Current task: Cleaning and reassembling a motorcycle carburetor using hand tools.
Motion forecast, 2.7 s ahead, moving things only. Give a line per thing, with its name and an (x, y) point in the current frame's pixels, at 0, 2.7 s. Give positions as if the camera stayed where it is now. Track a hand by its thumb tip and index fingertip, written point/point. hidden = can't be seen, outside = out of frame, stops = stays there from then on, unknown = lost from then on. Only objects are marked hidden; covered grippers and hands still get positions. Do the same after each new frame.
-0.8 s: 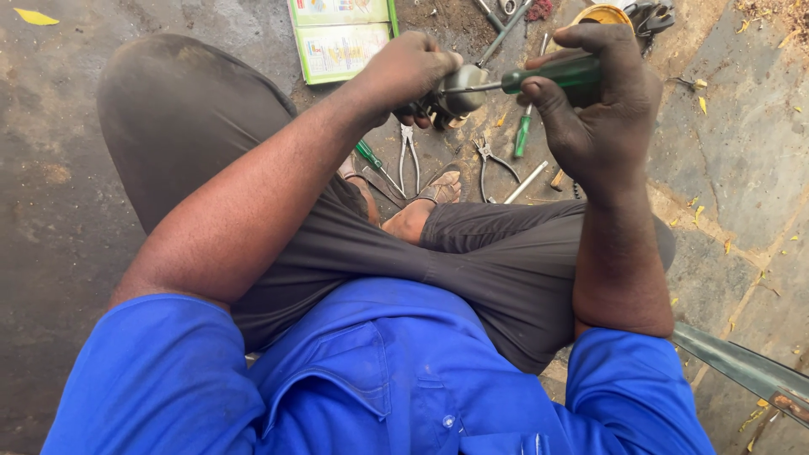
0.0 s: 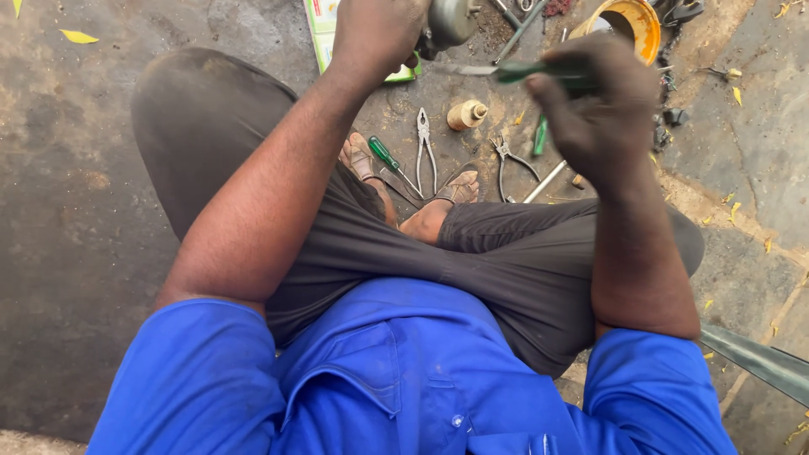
metal motorcycle carburetor: (442, 20) (437, 49)
dark green-handled flat screwdriver: (512, 72) (498, 92)
left hand: outside/(422, 25) (407, 26)/(405, 35)
right hand: (531, 75)/(551, 67) (504, 109)/(510, 86)

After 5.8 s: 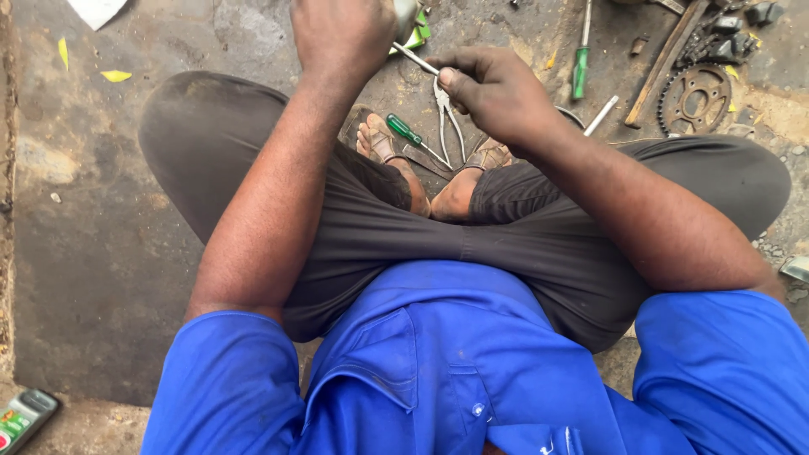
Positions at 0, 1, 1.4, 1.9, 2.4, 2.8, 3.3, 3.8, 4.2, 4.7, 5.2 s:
metal motorcycle carburetor: (403, 15) (466, 12) (463, 8) (444, 16) (450, 15) (402, 19) (367, 27) (330, 35) (300, 41) outside outside
dark green-handled flat screwdriver: (442, 75) (612, 14) (599, 17) (577, 32) (574, 32) (669, 140) (658, 297) (443, 135) (414, 113) (353, 114) (353, 114)
bright green-handled screwdriver: (415, 139) (415, 139) (415, 139) (415, 139) (415, 139) (415, 139) (415, 139) (415, 139) (415, 139) (388, 103) (370, 74)
left hand: outside/(365, 7) outside (443, 17)/outside (473, 52)/outside (483, 32)/outside outside unknown
right hand: (441, 78)/(425, 63) (500, 33)/outside (498, 40)/outside (479, 66)/(485, 11) (490, 55)/(493, 7) (705, 142)/(609, 40) (573, 211)/(589, 172) (474, 74)/(479, 82) (432, 143)/(424, 123) (396, 132)/(394, 125) (386, 116)/(388, 109)

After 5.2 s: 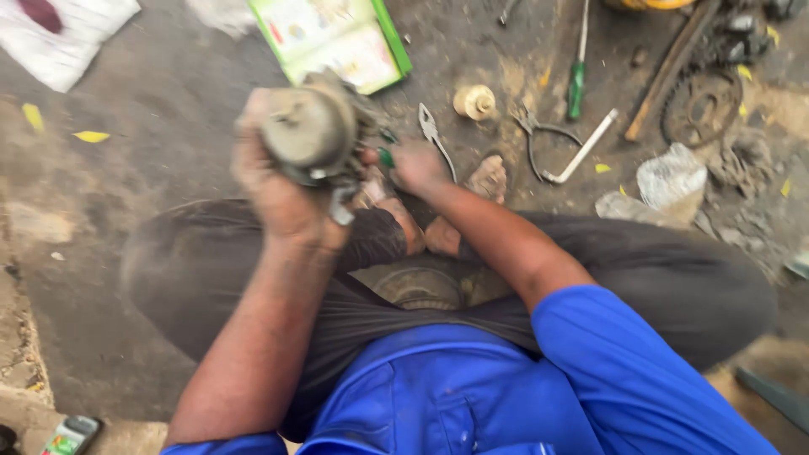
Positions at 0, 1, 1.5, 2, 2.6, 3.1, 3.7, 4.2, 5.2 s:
metal motorcycle carburetor: (316, 134) outside (286, 395) (318, 324) (307, 306) (319, 301) (327, 316) (351, 271) (343, 287)
dark green-handled flat screwdriver: (384, 133) (384, 133) (384, 133) (384, 133) (384, 133) (384, 133) (384, 133) (402, 129) (441, 122)
bright green-handled screwdriver: (387, 161) (665, 279) outside outside outside (409, 346) hidden hidden hidden
left hand: (245, 110)/(317, 85) outside (307, 425)/(255, 360) (344, 334)/(304, 312) (352, 302)/(250, 312) (304, 286)/(286, 283) (299, 300)/(278, 285) (319, 252)/(329, 257) (328, 274)/(328, 260)

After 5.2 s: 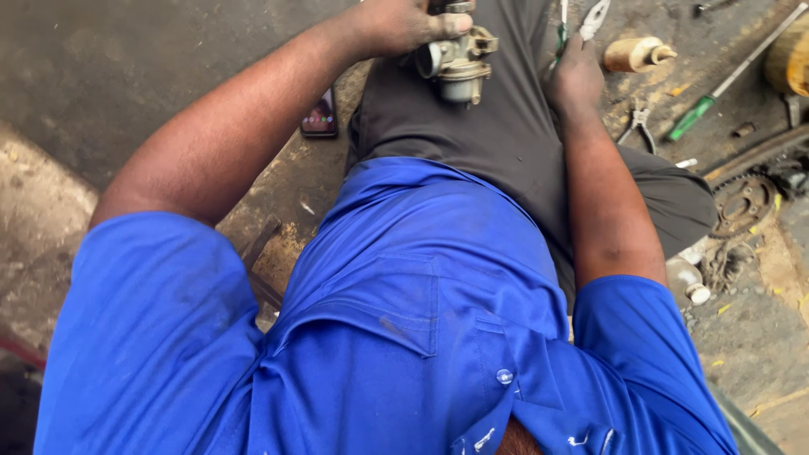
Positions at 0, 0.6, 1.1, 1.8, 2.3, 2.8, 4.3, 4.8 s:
metal motorcycle carburetor: (456, 58) (459, 84) stops
dark green-handled flat screwdriver: (561, 33) (627, 101) (599, 83) (662, 71) (660, 70) (694, 73) (689, 86) (690, 97)
left hand: (467, 28)/(465, 21) (473, 60)/(478, 28) (479, 53)/(478, 38) (479, 49)/(479, 35) (479, 50)/(479, 37) (480, 47)/(480, 33) (475, 55)/(477, 36) (480, 60)/(480, 37)
right hand: (561, 52)/(569, 44) (657, 101)/(664, 78) (592, 80)/(609, 56) (601, 79)/(619, 67) (597, 74)/(622, 58) (567, 51)/(612, 27) (565, 36)/(569, 31) (620, 40)/(594, 62)

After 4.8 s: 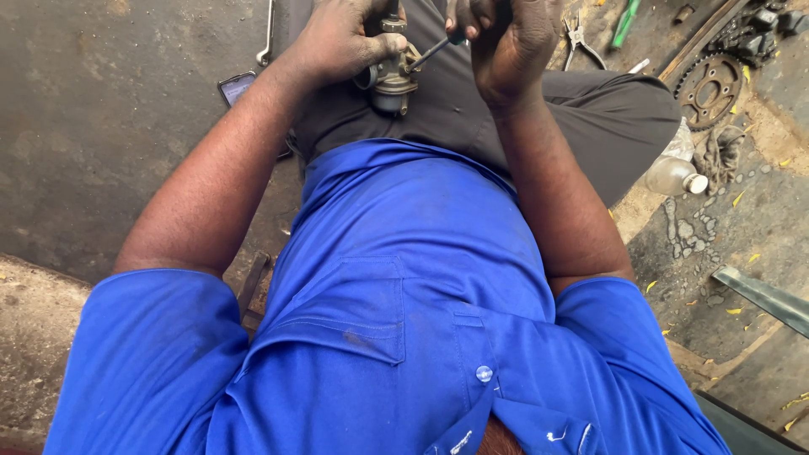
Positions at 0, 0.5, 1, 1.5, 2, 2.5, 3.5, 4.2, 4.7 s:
metal motorcycle carburetor: (391, 71) (390, 69) (387, 68) (385, 67) (387, 69) (387, 68) (385, 54) (389, 57) (388, 60)
dark green-handled flat screwdriver: (455, 37) (450, 29) (446, 36) (452, 37) (458, 40) (455, 39) (430, 72) (407, 80) (405, 100)
left hand: (403, 45)/(396, 22) (400, 39)/(394, 25) (399, 38)/(393, 25) (398, 38)/(392, 25) (398, 39)/(392, 24) (397, 40)/(391, 25) (374, 52)/(345, 33) (373, 46)/(359, 39) (357, 43)/(362, 38)
right hand: outside/(502, 9) outside/(469, 6) (477, 35)/(462, 8) (469, 28)/(494, 14) (472, 10)/outside (471, 35)/(480, 25) (428, 86)/(465, 83) (403, 107)/(406, 74) (409, 123)/(417, 90)

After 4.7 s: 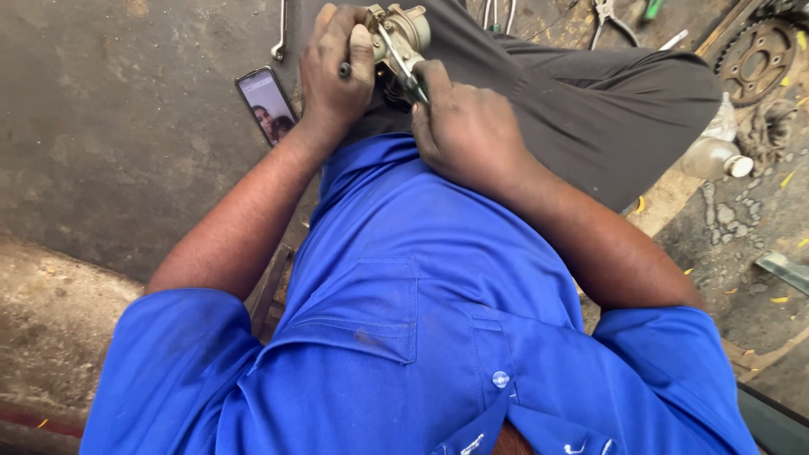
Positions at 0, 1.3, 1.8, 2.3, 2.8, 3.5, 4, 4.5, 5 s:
metal motorcycle carburetor: (394, 40) (377, 65) (372, 69) (379, 73) (379, 77) (380, 74) (377, 84) (373, 94) (370, 104)
dark green-handled flat screwdriver: (412, 82) (429, 100) (430, 97) (436, 93) (437, 96) (427, 91) (445, 101) (426, 97) (421, 108)
left hand: (360, 26)/(365, 20) (345, 24)/(350, 36) (348, 27)/(349, 31) (355, 31)/(357, 40) (353, 34)/(351, 50) (346, 27)/(347, 42) unknown
right hand: (418, 107)/(424, 71) (429, 120)/(429, 92) (430, 120)/(432, 87) (434, 111)/(434, 81) (441, 113)/(435, 81) (436, 105)/(428, 81) (455, 116)/(449, 90) (431, 116)/(426, 86) (428, 126)/(422, 104)

